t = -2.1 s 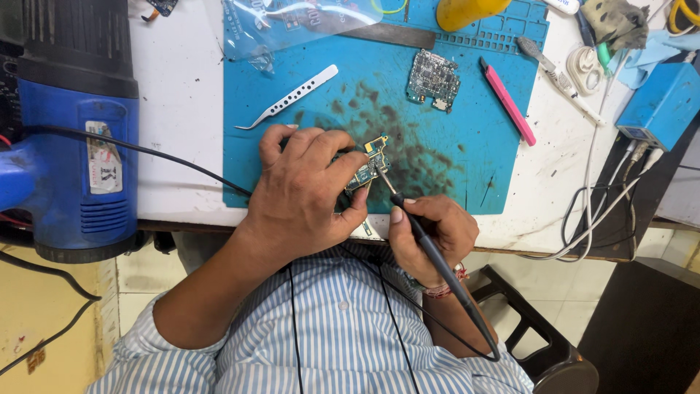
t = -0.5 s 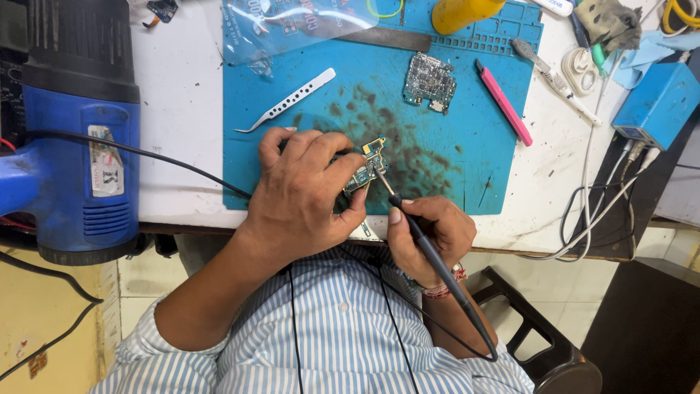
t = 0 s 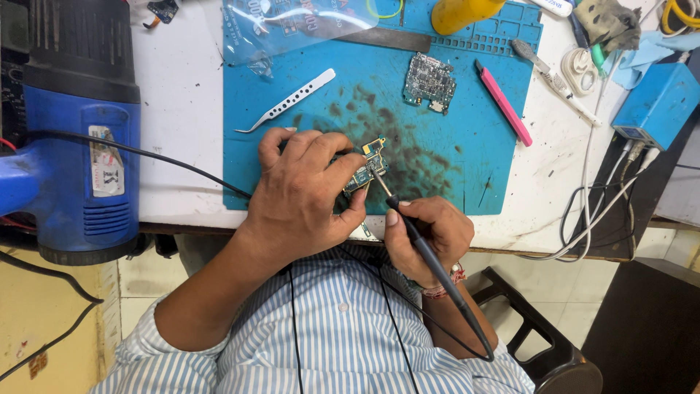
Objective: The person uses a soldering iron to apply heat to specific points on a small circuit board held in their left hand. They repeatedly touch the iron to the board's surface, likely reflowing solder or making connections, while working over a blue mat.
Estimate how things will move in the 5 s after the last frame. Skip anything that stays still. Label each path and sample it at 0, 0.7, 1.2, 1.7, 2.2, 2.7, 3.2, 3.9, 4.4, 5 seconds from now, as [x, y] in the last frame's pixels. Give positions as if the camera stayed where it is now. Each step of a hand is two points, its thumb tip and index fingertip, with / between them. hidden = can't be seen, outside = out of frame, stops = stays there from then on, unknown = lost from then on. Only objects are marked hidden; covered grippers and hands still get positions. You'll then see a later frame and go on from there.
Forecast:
black soldering iron: [429, 257] [432, 256] [430, 259] [431, 256] [437, 257] [445, 252] [434, 251] stops
left hand: [362, 194]/[358, 162] [362, 194]/[358, 162] [361, 195]/[358, 163] [361, 194]/[359, 162] [360, 194]/[358, 162] [346, 191]/[364, 147] [344, 188]/[362, 149] unknown

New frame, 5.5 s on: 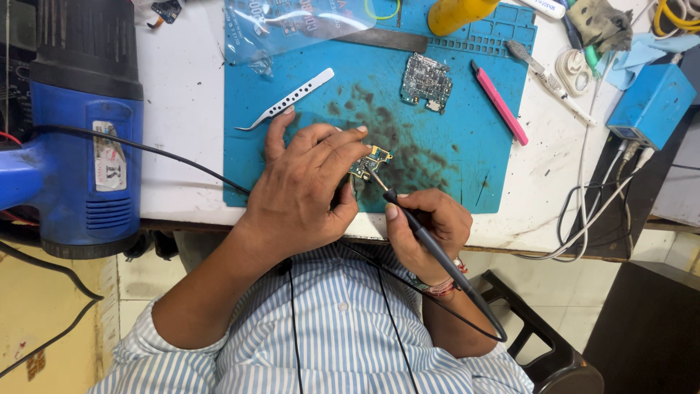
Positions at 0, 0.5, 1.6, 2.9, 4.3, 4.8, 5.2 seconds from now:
black soldering iron: [433, 247] [433, 247] [438, 249] [437, 246] [431, 244] [439, 243] [447, 244]
left hand: [345, 188]/[363, 148] [346, 187]/[362, 149] [345, 188]/[360, 149] [366, 200]/[361, 137] [366, 202]/[361, 139] [363, 201]/[361, 137] [338, 197]/[360, 147]
right hand: [394, 203]/[406, 199] [394, 203]/[407, 199] [400, 208]/[410, 205] [402, 205]/[412, 199] [391, 199]/[404, 193] [406, 201]/[417, 194] [423, 205]/[434, 198]

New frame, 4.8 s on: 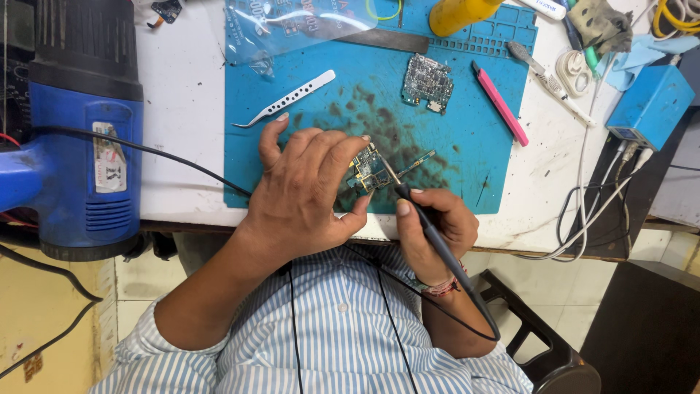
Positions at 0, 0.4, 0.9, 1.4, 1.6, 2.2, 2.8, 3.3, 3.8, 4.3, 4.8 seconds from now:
small green circuit board with gold edges: [367, 171] [356, 170] [354, 163] stops
left hand: [363, 201]/[362, 137] [338, 197]/[361, 147] [351, 190]/[358, 143] stops
right hand: [406, 202]/[417, 194] [423, 206]/[434, 198] [393, 201]/[405, 194] [391, 200]/[402, 191] [390, 200]/[401, 193] [390, 202]/[401, 193] [393, 204]/[403, 196] [396, 201]/[405, 195] stops

